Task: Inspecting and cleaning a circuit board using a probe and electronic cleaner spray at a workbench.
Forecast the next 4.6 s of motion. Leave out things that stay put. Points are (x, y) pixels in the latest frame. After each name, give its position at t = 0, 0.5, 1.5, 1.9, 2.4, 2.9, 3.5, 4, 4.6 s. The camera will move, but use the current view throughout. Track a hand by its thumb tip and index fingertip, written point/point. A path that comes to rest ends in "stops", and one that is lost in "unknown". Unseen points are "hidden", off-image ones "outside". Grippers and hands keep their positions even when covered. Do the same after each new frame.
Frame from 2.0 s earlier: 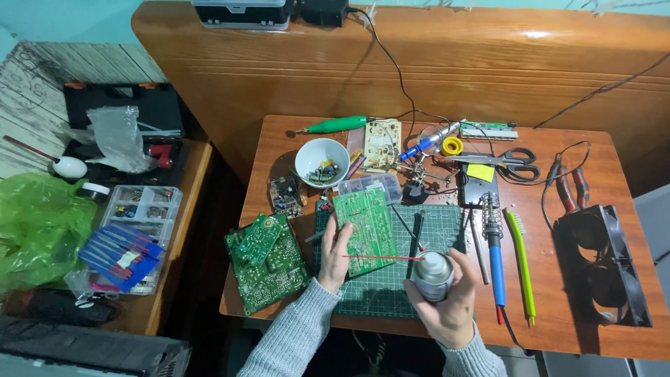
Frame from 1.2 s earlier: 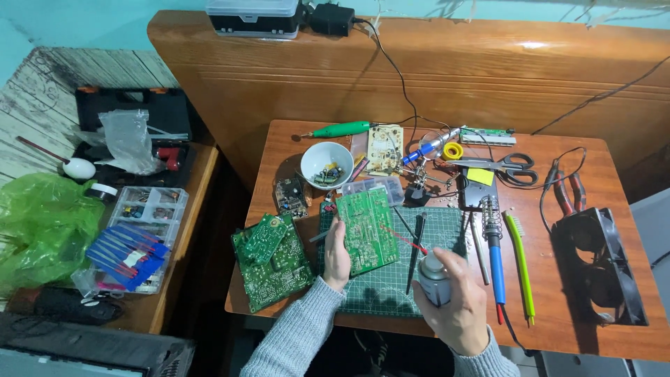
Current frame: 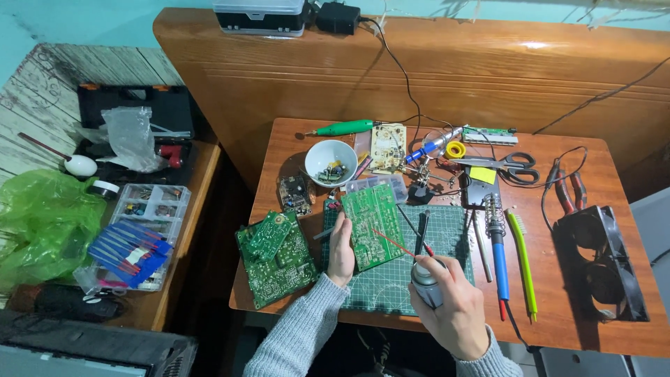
cleaner spray can with red straw: (428, 283) (424, 284) (424, 295) (422, 295) (415, 297) (423, 292) (418, 297) (423, 296) (425, 298)
right hand: (411, 286)/(419, 258) (407, 287)/(415, 258) (411, 300)/(416, 269) (410, 298)/(414, 268) (403, 299)/(404, 269) (410, 294)/(416, 264) (407, 300)/(410, 269) (410, 299)/(414, 267) (413, 301)/(419, 272)

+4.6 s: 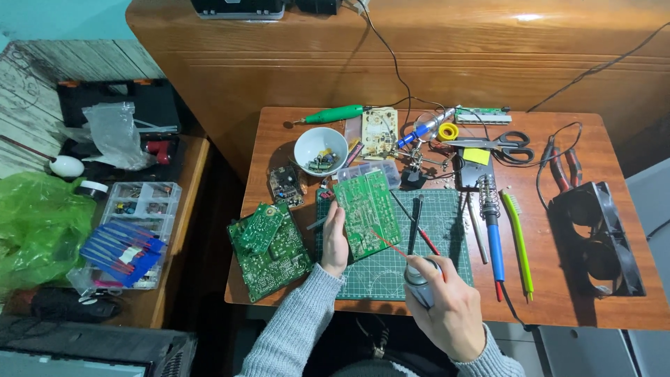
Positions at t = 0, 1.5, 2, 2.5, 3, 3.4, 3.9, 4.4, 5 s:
light green rectangular circuit board: (367, 215) (369, 216) (368, 217) (369, 216) (370, 219) (370, 225) (374, 229) stops
cleaner spray can with red straw: (421, 283) (452, 192) (445, 175) (441, 181) stops
thin black brush: (412, 236) (412, 236) (412, 236) (416, 240) (415, 235) (419, 242) (415, 254) (407, 258) (415, 262)
left hand: (337, 209)/(333, 201) (339, 210)/(330, 201) (339, 209)/(330, 201) (340, 210)/(330, 202) (338, 215)/(329, 204) (337, 214)/(328, 204) (344, 217)/(334, 203) (347, 217)/(348, 220) (349, 218)/(349, 220)
right hand: (409, 287)/(413, 257) (430, 196)/(468, 175) (423, 179)/(460, 159) (401, 242)/(412, 233) (409, 237)/(421, 237) (414, 250)/(422, 248) (416, 252)/(401, 257) (401, 257)/(391, 246) (415, 260)/(399, 262)

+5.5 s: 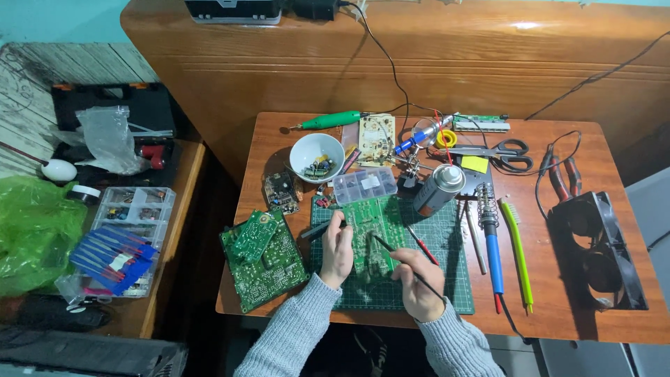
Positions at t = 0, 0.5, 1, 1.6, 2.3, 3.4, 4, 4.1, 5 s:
thin black brush: (409, 268) (419, 274) (417, 273) (420, 271) (425, 272) (410, 272) stops
right hand: (407, 265)/(392, 257) (415, 267)/(397, 273) (414, 266)/(395, 267) (418, 265)/(399, 266) (424, 267)/(404, 270) (410, 270)/(393, 262) (406, 270)/(389, 256) (405, 269)/(389, 260) (409, 270)/(393, 263)

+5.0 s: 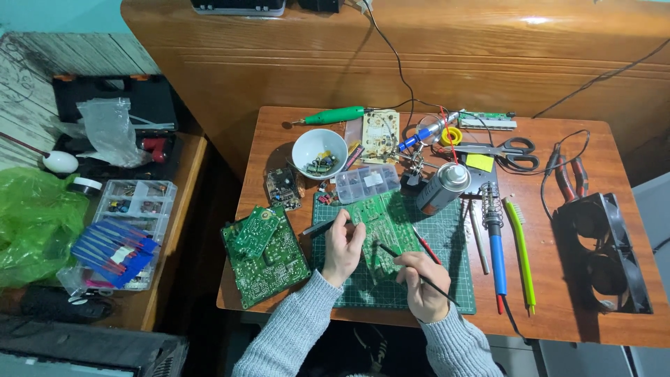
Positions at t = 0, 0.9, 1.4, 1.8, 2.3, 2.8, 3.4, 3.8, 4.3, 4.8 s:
thin black brush: (417, 273) (423, 273) (422, 270) (423, 271) (422, 270) (433, 275) (427, 273) (430, 276) (423, 271) (425, 273)
right hand: (412, 269)/(395, 262) (418, 267)/(400, 270) (416, 264)/(401, 260) (418, 266)/(402, 265) (416, 264)/(400, 268) (430, 269)/(411, 272) (423, 267)/(405, 267) (427, 270)/(409, 266) (419, 267)/(403, 257) (421, 268)/(404, 263)

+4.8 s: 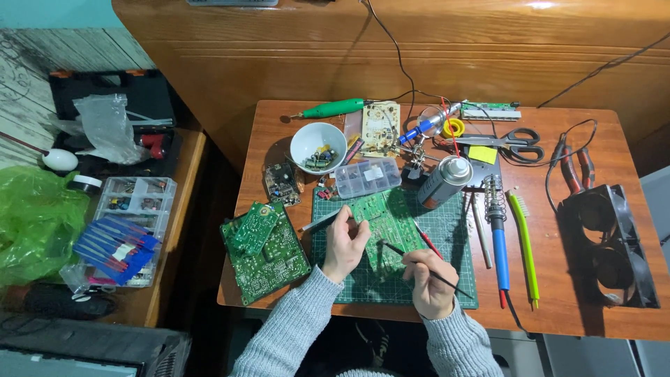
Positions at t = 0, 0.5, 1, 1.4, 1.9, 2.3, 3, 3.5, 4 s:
thin black brush: (425, 269) (432, 272) (440, 274) (424, 270) (431, 267) (435, 267) (435, 263) (431, 266) (422, 265)
right hand: (421, 264)/(404, 258) (429, 267)/(410, 264) (439, 269)/(421, 261) (416, 264)/(401, 261) (426, 262)/(411, 259) (432, 262)/(416, 258) (431, 255)/(413, 256) (429, 258)/(411, 255) (419, 258)/(402, 252)

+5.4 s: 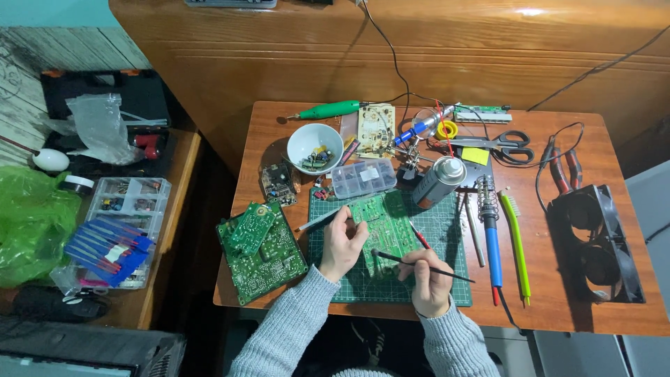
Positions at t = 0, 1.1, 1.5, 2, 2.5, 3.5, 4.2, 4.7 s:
right hand: (422, 260)/(404, 261) (432, 255)/(412, 260) (435, 257)/(414, 261) (427, 258)/(410, 254) (436, 259)/(416, 260) (432, 255)/(414, 255) stops

